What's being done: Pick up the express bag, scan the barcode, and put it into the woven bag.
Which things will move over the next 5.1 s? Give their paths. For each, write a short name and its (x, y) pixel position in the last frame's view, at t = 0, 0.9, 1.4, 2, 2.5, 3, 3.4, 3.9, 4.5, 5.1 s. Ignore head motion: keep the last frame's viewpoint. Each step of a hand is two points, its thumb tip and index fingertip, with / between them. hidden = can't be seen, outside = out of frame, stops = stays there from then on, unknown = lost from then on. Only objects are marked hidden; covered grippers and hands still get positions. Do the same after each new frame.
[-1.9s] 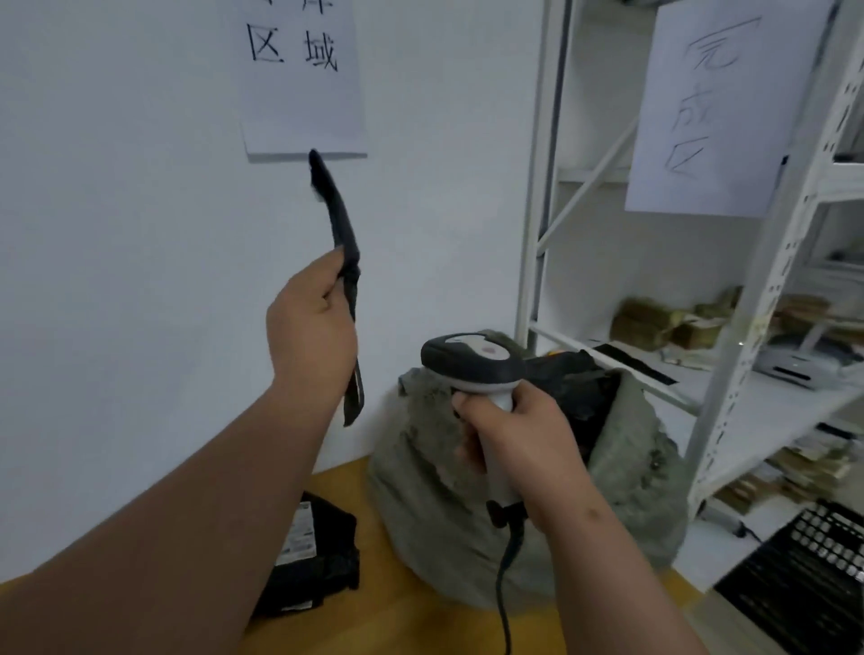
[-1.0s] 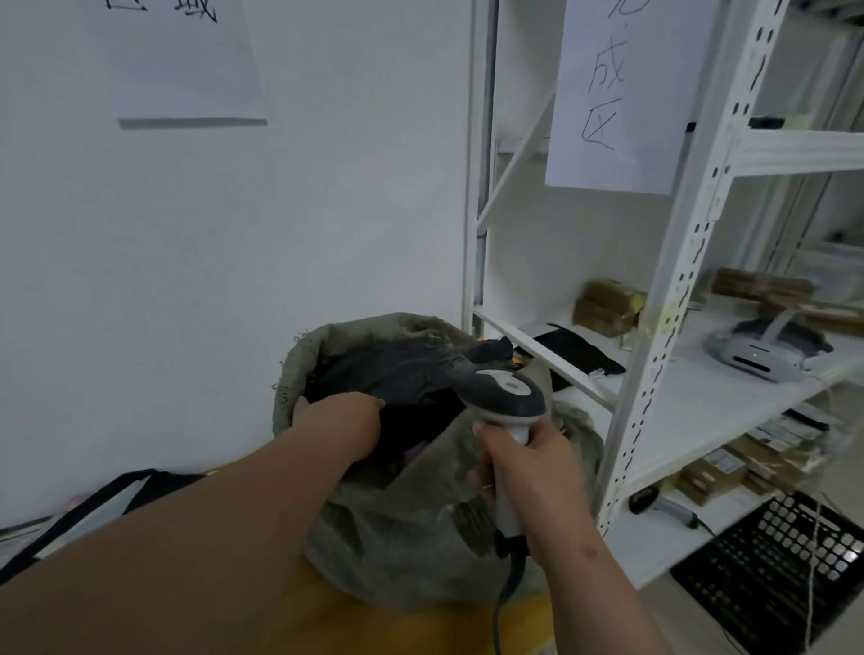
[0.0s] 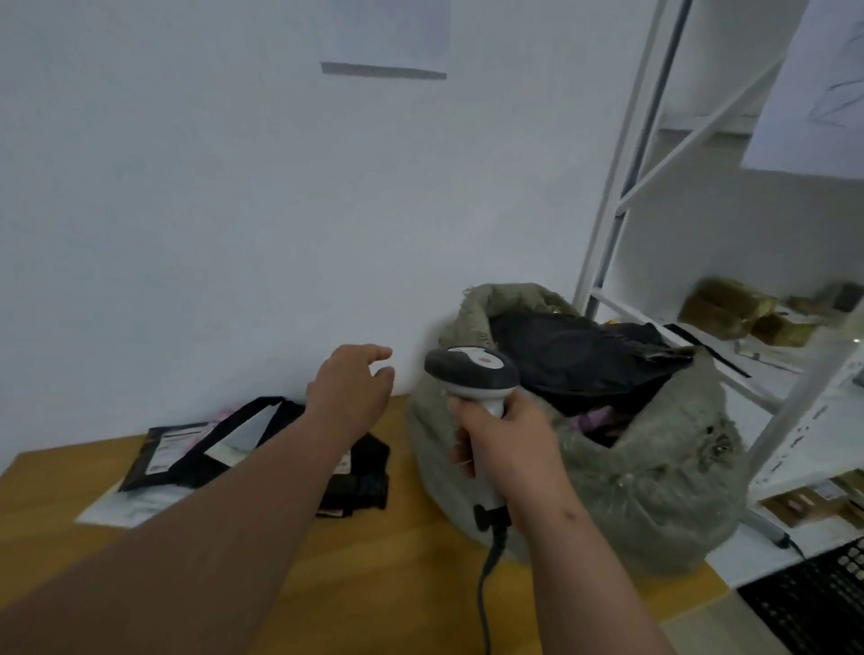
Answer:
handheld barcode scanner: (482, 405) (345, 455) (366, 461) (355, 459) (340, 477) (338, 479) (336, 476) (336, 470) (421, 421) (724, 362)
black mailer bag with white label: (344, 470) (344, 470) (301, 424) (282, 430) (259, 461) (256, 462) (257, 460) (244, 446) (280, 374) (625, 203)
left hand: (388, 367)/(389, 347) (243, 481)/(234, 472) (273, 480)/(245, 469) (235, 484)/(243, 465) (222, 495)/(226, 498) (217, 494)/(223, 497) (218, 490)/(224, 492) (214, 457)/(221, 458) (279, 343)/(284, 322) (639, 261)/(672, 231)
right hand: (452, 396)/(457, 401) (325, 448)/(328, 456) (348, 458)/(352, 468) (339, 457)/(340, 461) (323, 474)/(324, 480) (320, 479)/(320, 487) (318, 477)/(319, 484) (316, 470)/(319, 481) (400, 420)/(400, 425) (692, 347)/(701, 356)

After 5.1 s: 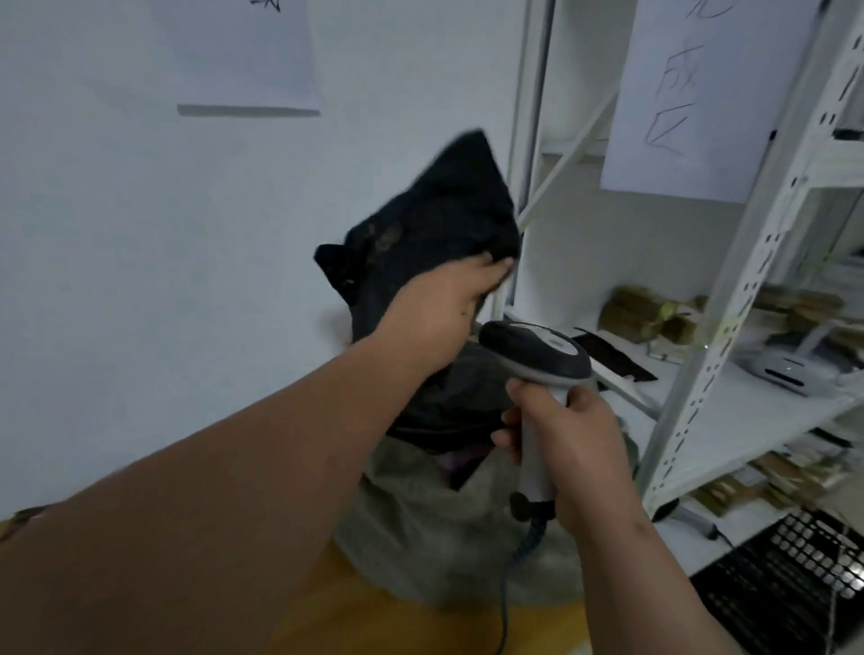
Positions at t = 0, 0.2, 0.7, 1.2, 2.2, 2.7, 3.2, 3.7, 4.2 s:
handheld barcode scanner: (537, 394) (597, 416) (574, 411) (526, 421) (136, 531) (206, 503) (240, 506) (239, 510) (204, 532)
black mailer bag with white label: (425, 243) (475, 337) (445, 386) (444, 383) (482, 377) stops
small cream padded mailer: (232, 498) (232, 498) (232, 498) (232, 498) (232, 498) (232, 498) (223, 518) (207, 515) (163, 526)
left hand: (465, 295)/(498, 262) (523, 354)/(553, 329) (438, 405)/(442, 388) (468, 429)/(470, 408) (54, 568)/(61, 550) (117, 539)/(117, 533) (179, 522)/(163, 511) (163, 527)/(173, 519) (103, 556)/(117, 535)
right hand: (508, 382)/(517, 391) (573, 401)/(577, 403) (548, 398)/(556, 405) (498, 410)/(501, 416) (108, 526)/(118, 530) (184, 496)/(190, 506) (221, 498)/(229, 509) (224, 505)/(227, 512) (186, 527)/(185, 540)

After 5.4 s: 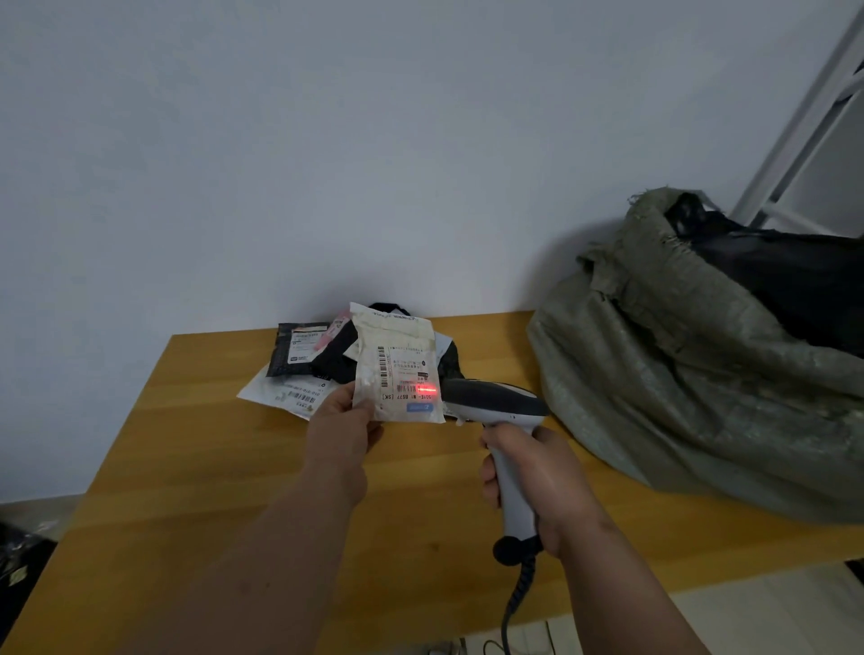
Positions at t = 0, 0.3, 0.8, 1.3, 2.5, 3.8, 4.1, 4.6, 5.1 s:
handheld barcode scanner: (504, 440) (506, 447) (552, 435) (813, 367) outside (459, 317) (442, 330) (434, 340) (439, 359)
small cream padded mailer: (397, 366) (396, 370) (422, 354) (643, 191) (757, 253) stops
left hand: (371, 403)/(374, 383) (371, 406)/(374, 386) (396, 380)/(393, 359) (615, 253)/(609, 220) (730, 256)/(709, 243) (372, 343)/(367, 343) (360, 354)/(356, 354) (359, 339)/(355, 331) (380, 348)/(372, 338)
right hand: (481, 437)/(479, 447) (481, 442)/(479, 453) (529, 426)/(526, 434) (777, 351)/(773, 362) outside (440, 304)/(436, 318) (424, 324)/(423, 335) (416, 337)/(417, 346) (422, 348)/(428, 360)

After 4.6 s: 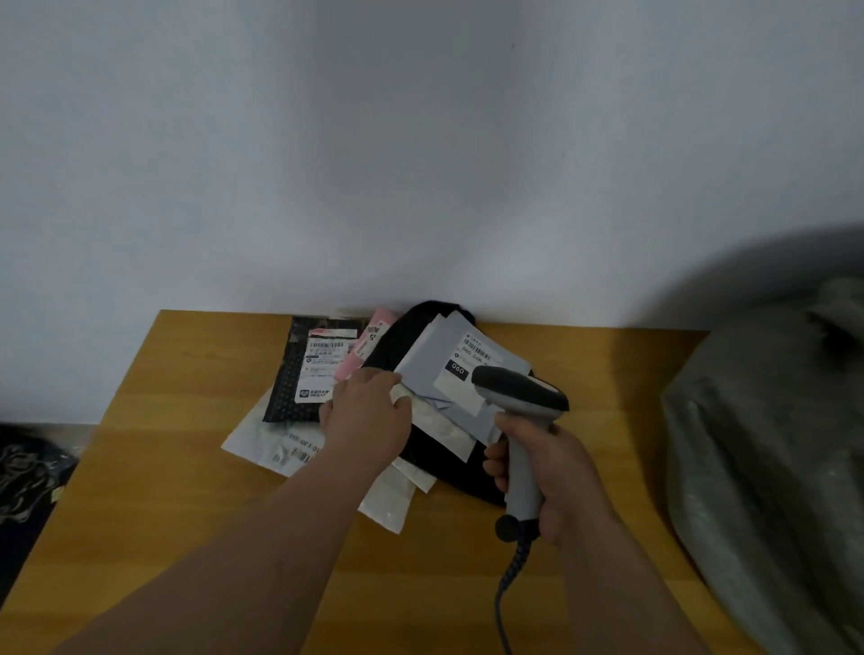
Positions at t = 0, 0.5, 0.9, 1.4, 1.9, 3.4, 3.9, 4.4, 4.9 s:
handheld barcode scanner: (521, 428) (519, 430) (510, 434) (520, 451) (526, 487) outside outside hidden hidden
gray mailer with 060 label: (459, 374) (464, 371) (465, 376) (454, 401) (450, 455) (437, 598) (551, 605) hidden outside
white padded mailer marked 007: (440, 425) (440, 425) (456, 435) (456, 469) (452, 420) stops
left hand: (400, 390)/(396, 365) (429, 390)/(419, 365) (425, 378)/(416, 361) (395, 435)/(406, 410) (402, 461)/(406, 467) (336, 629)/(357, 594) outside/(443, 569) unknown
right hand: (493, 419)/(491, 430) (495, 412)/(499, 421) (489, 416)/(499, 419) (496, 434)/(499, 440) (499, 472)/(505, 470) outside outside unknown

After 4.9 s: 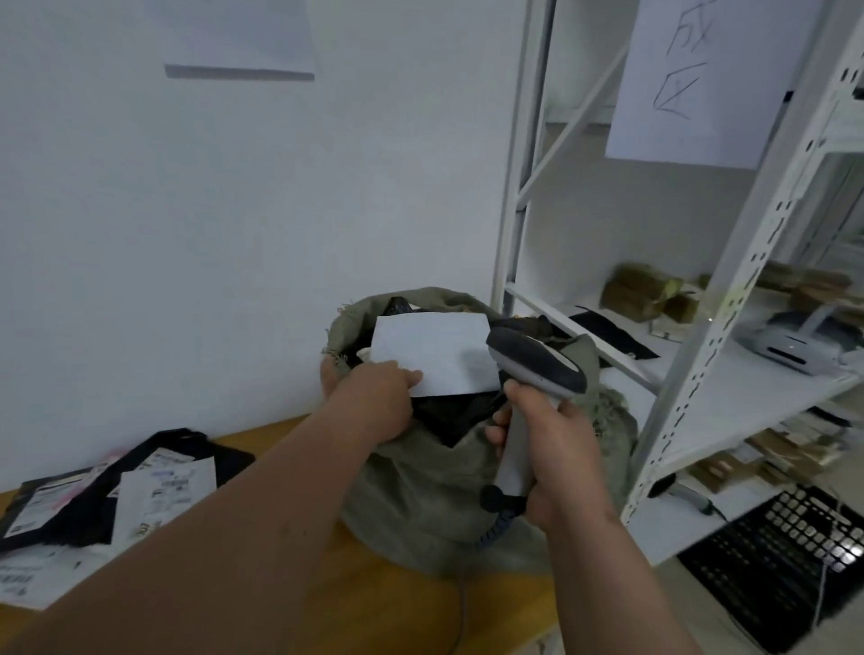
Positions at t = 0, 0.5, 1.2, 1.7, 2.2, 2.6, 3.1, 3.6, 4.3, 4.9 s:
handheld barcode scanner: (531, 402) (435, 398) (97, 554) (142, 516) (210, 490) (211, 509) (186, 496) (134, 523) (97, 564) (269, 482)
white padded mailer marked 007: (162, 500) (162, 500) (162, 500) (162, 500) (162, 500) (154, 510) (124, 511) (79, 538) (51, 572) (152, 375)
left hand: (399, 396)/(416, 366) (325, 369)/(325, 345) outside (27, 579)/(30, 561) (126, 516)/(114, 509) (122, 519)/(114, 509) (75, 529)/(84, 523) (12, 556)/(28, 544) outside (67, 410)/(70, 373)
right hand: (504, 381)/(503, 386) (407, 385)/(408, 392) (63, 550)/(71, 562) (115, 512)/(124, 522) (188, 489)/(196, 495) (188, 500)/(210, 510) (166, 495)/(168, 507) (107, 519)/(113, 528) (68, 560)/(68, 576) (246, 464)/(241, 491)

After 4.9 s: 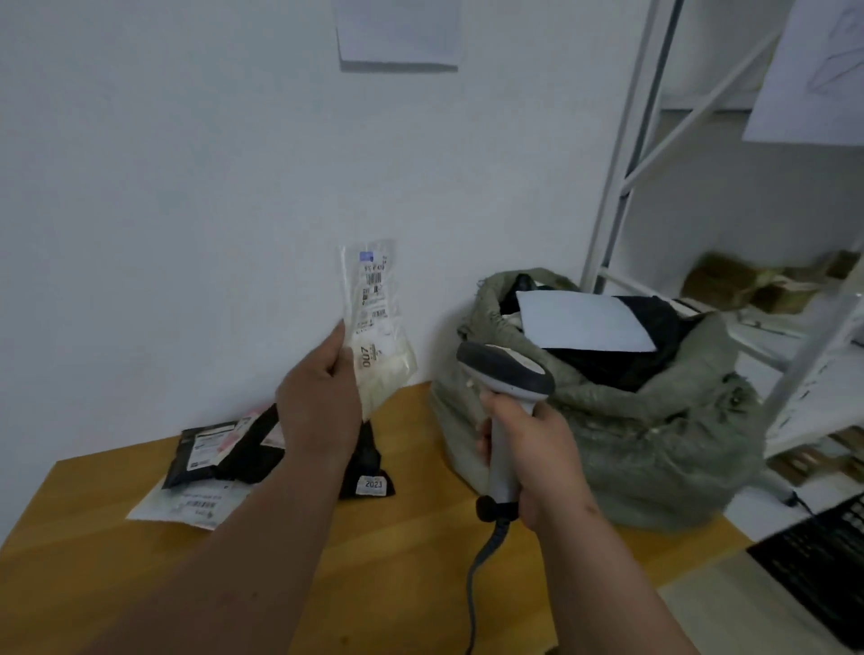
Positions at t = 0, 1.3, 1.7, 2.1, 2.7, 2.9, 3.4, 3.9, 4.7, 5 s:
handheld barcode scanner: (505, 408) (617, 357) (451, 413) (357, 460) (352, 434) (353, 433) (352, 445) (332, 459) (329, 452) (329, 452)
white padded mailer marked 007: (375, 324) (571, 311) (571, 311) (571, 311) hidden hidden hidden hidden hidden hidden
black mailer with 2023 sticker: (290, 452) (290, 452) (290, 452) (290, 452) (290, 452) (305, 440) (324, 449) (307, 481) stops
left hand: (340, 344)/(331, 316) (503, 323)/(500, 305) (347, 405)/(341, 382) (258, 493)/(252, 473) (266, 456)/(245, 442) (270, 451)/(245, 432) (258, 463)/(256, 454) (230, 506)/(238, 501) stops
right hand: (482, 393)/(482, 414) (594, 346)/(594, 357) (428, 401)/(433, 422) (335, 456)/(340, 473) (333, 429)/(336, 440) (334, 433)/(339, 438) (335, 443)/(337, 450) (314, 455)/(318, 463) (312, 448)/(314, 456) (312, 449)/(313, 458)

